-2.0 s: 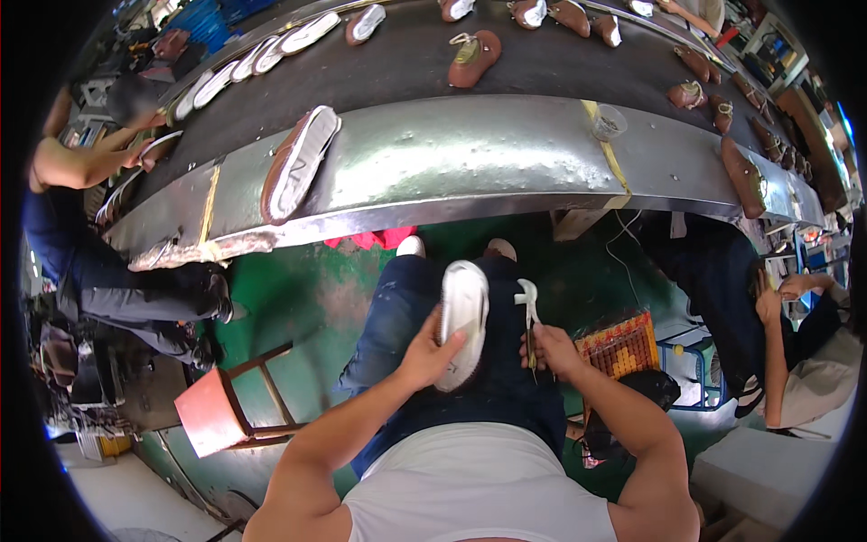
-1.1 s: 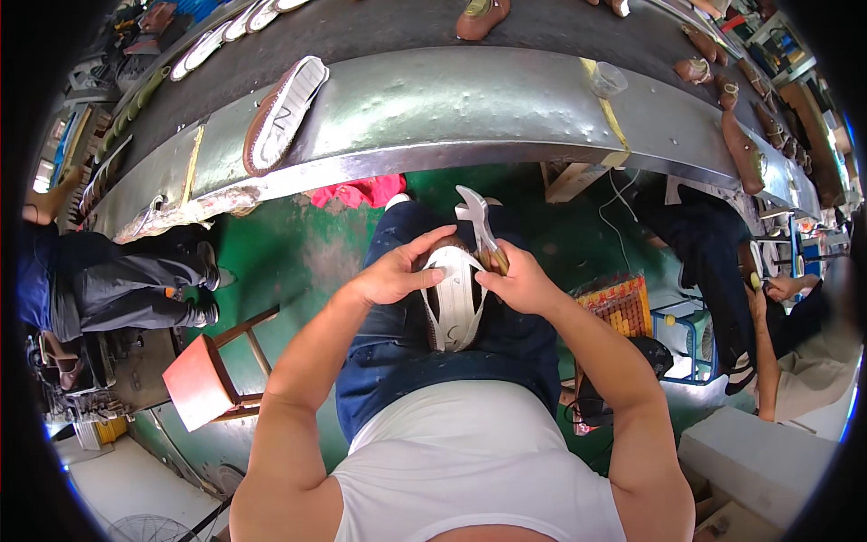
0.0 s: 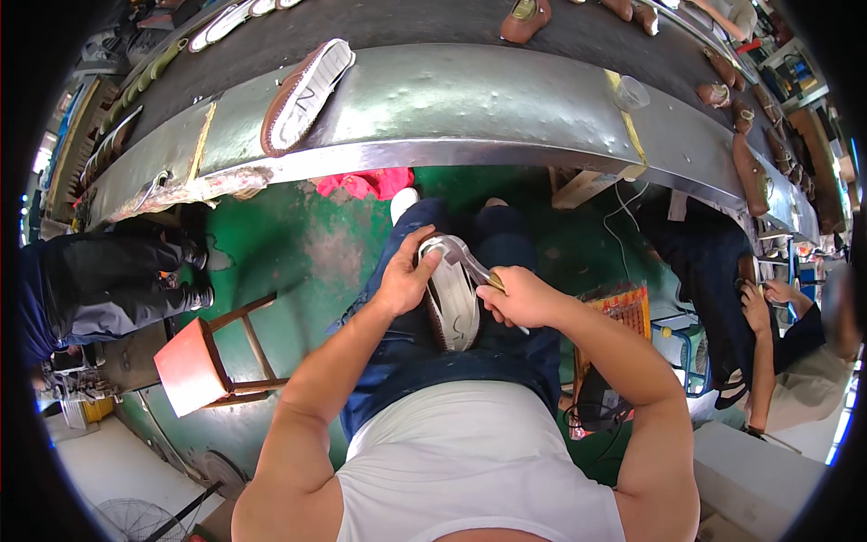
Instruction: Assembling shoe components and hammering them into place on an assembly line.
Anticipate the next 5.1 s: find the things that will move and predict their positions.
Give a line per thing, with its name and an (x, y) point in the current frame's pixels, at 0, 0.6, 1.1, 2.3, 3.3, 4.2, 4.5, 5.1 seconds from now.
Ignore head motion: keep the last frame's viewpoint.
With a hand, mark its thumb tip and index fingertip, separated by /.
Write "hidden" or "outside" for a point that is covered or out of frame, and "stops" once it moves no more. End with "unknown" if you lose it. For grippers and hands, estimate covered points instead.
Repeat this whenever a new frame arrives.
metal lasting pliers: (474, 268) (476, 279) (509, 260) (485, 308) (506, 261) (555, 285) (541, 296) (510, 297)
brown shoe with white insole: (451, 294) (451, 294) (461, 288) (474, 280) (482, 280) (468, 244) (476, 289) (485, 292)
left hand: (438, 254)/(435, 229) (437, 253)/(437, 232) (445, 277)/(442, 254) (440, 276)/(445, 271) (470, 306)/(478, 271) (481, 236)/(475, 138) (471, 296)/(464, 276) (449, 285)/(460, 278)
right hand: (477, 297)/(490, 308) (489, 306)/(500, 301) (494, 288)/(512, 288) (506, 327)/(510, 314) (509, 280)/(521, 286) (549, 298)/(546, 308) (540, 325)/(542, 319) (529, 325)/(540, 319)

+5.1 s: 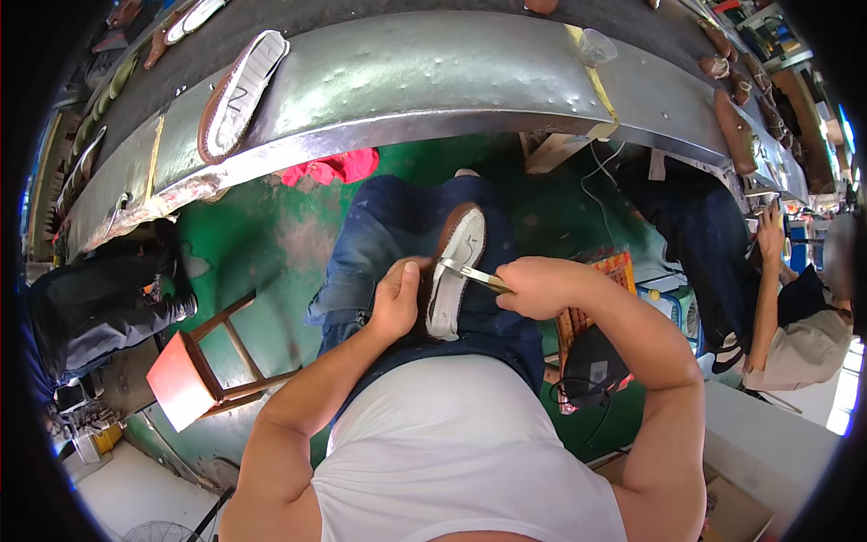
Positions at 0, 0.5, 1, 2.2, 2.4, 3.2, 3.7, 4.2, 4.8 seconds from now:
metal lasting pliers: (478, 276) (465, 275) (481, 280) (483, 306) stops
brown shoe with white insole: (454, 271) (443, 263) (449, 261) (386, 236) (329, 242) (303, 260) (304, 207) (475, 15) outside
left hand: (414, 268)/(427, 258) (429, 263)/(420, 232) (438, 264)/(441, 229) (384, 232)/(385, 195) (334, 240)/(333, 195) (294, 253)/(304, 221) (260, 212)/(279, 180) outside/(431, 4) outside
right hand: (502, 304)/(514, 297) (478, 303)/(484, 291) (494, 301)/(486, 303) (446, 201)/(443, 176) (370, 187)/(354, 165) (316, 211)/(304, 183) (376, 214)/(365, 202) (542, 32)/(495, 33) (581, 14)/outside

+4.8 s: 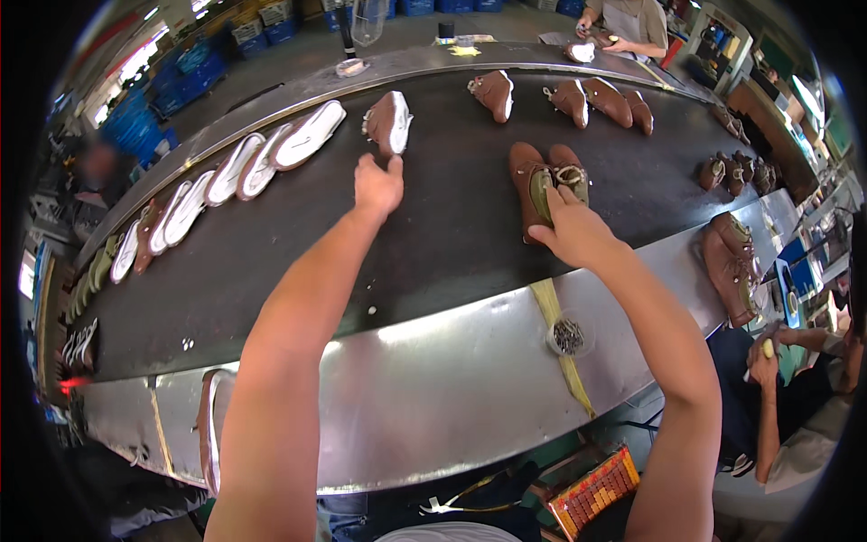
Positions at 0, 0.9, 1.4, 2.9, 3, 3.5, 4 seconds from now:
metal lasting pliers: (461, 504) (461, 504) (461, 504) (461, 504) (461, 504) (461, 504) (494, 522)
brown shoe with white insole: (531, 190) (554, 216) stops
brown shoe with white insole: (387, 125) (348, 428) (361, 536) (401, 532) (401, 534) (403, 527) (461, 523)
left hand: (397, 157)/(368, 156) (274, 394)/(268, 359) (320, 529)/(309, 491) (346, 483)/(390, 478) (343, 484)/(390, 481) (382, 493)/(386, 482) outside/(447, 500)
right hand: (538, 227)/(555, 185) (429, 416)/(429, 396) (330, 515)/(312, 494) (404, 503)/(389, 505) (405, 503)/(389, 504) (459, 519)/(457, 503) outside/(498, 527)

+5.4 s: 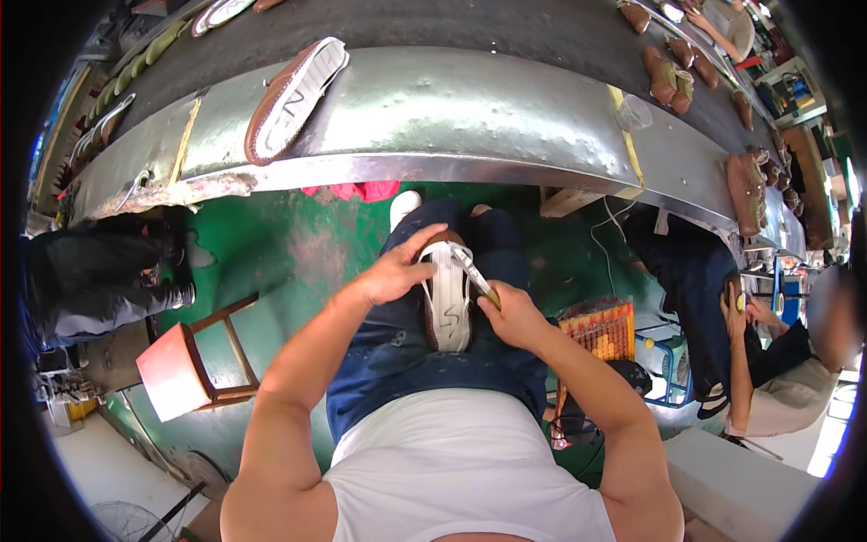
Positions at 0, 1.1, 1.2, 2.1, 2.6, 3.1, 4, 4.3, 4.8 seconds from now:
metal lasting pliers: (477, 278) (511, 254) (514, 251) (501, 326) (480, 317) (511, 295) (548, 298) (536, 306) (511, 328)
brown shoe with white insole: (447, 294) (472, 313) (472, 312) (482, 302) (469, 292) (472, 296) (468, 271) (473, 309) (487, 308)
left hand: (438, 265)/(447, 231) (467, 351)/(455, 286) (466, 345)/(454, 284) (466, 338)/(451, 288) (437, 278)/(445, 278) (464, 309)/(469, 274) (468, 260)/(451, 221) (491, 305)/(484, 270) (468, 322)/(458, 322)
right hand: (482, 301)/(484, 287) (490, 290)/(491, 276) (493, 283)/(495, 270) (517, 343)/(515, 315) (496, 338)/(500, 324) (515, 319)/(524, 322) (548, 307)/(533, 316) (532, 336)/(532, 326) (523, 359)/(530, 360)

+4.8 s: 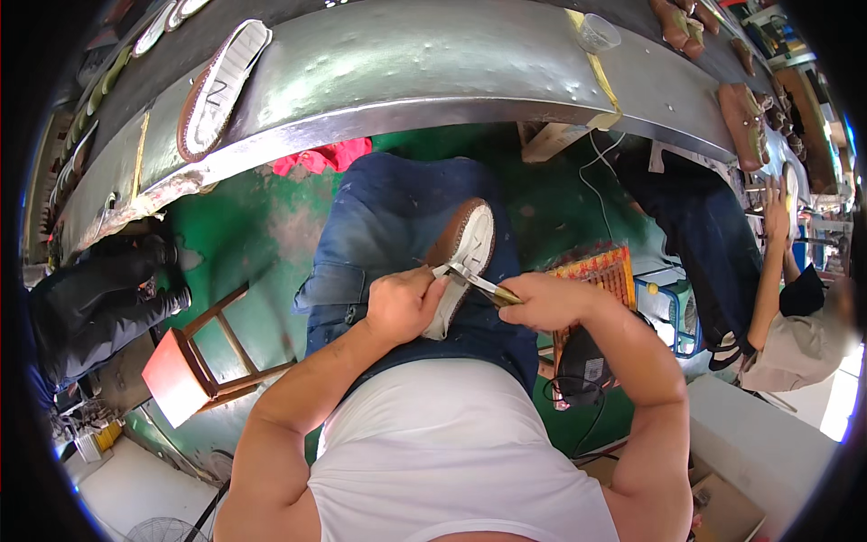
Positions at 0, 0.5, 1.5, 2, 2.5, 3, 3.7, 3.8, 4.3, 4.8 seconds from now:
metal lasting pliers: (482, 283) (475, 284) (467, 268) (476, 227) (471, 265) (503, 222) (529, 74) (519, 48) (511, 48) (512, 57)
brown shoe with white insole: (458, 263) (450, 258) (448, 251) (451, 256) (447, 262) (446, 240) (347, 75) (342, 39) outside outside
left hand: (438, 280)/(430, 282) (439, 270)/(427, 228) (438, 262)/(434, 220) (446, 267)/(456, 229) (446, 286)/(419, 238) (456, 273)/(422, 212) (276, 56)/(353, 50) (364, 117)/(320, 61) outside outside
right hand: (502, 317)/(512, 317) (485, 309)/(488, 291) (462, 292)/(466, 296) (481, 232)/(491, 252) (477, 276)/(495, 275) (508, 247)/(509, 259) (528, 101)/(550, 91) (521, 67)/(542, 54) (516, 65)/(536, 48) (519, 72)/(539, 49)

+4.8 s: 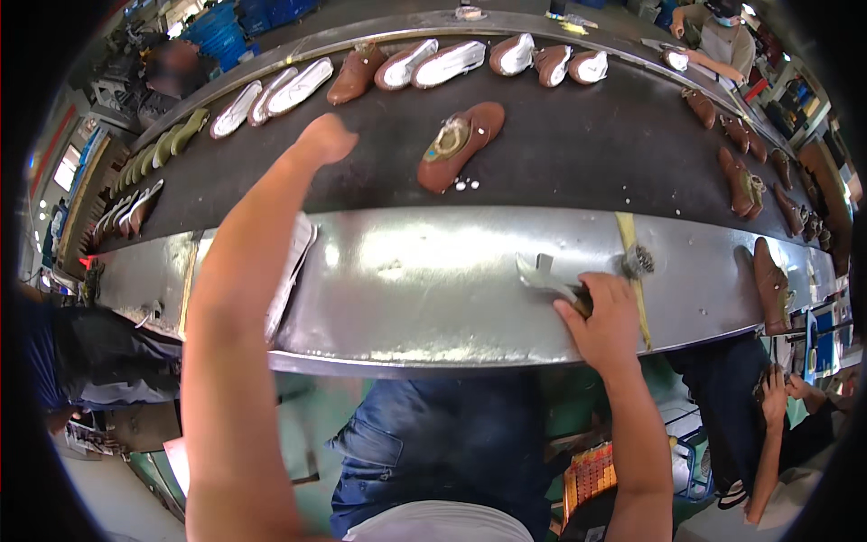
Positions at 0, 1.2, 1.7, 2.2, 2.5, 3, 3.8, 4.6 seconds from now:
metal lasting pliers: (558, 286) (479, 471) (494, 467) (483, 442) (500, 462) (509, 410) (501, 427) (491, 471)
brown shoe with insole marked N: (297, 264) (448, 458) (455, 455) (455, 448) (455, 448) (464, 447) (463, 442) (482, 444)
left hand: (357, 141)/(337, 134) (439, 437)/(447, 406) (450, 433)/(461, 405) (450, 425)/(454, 399) (456, 417)/(461, 396) (453, 431)/(455, 408) (457, 452)/(456, 434) (459, 479)/(457, 434)
right hand: (563, 304)/(585, 278) (473, 493)/(470, 488) (487, 488)/(482, 480) (482, 462)/(488, 454) (498, 477)/(505, 475) (472, 447)/(507, 425) (481, 455)/(495, 437) (519, 488)/(518, 473)

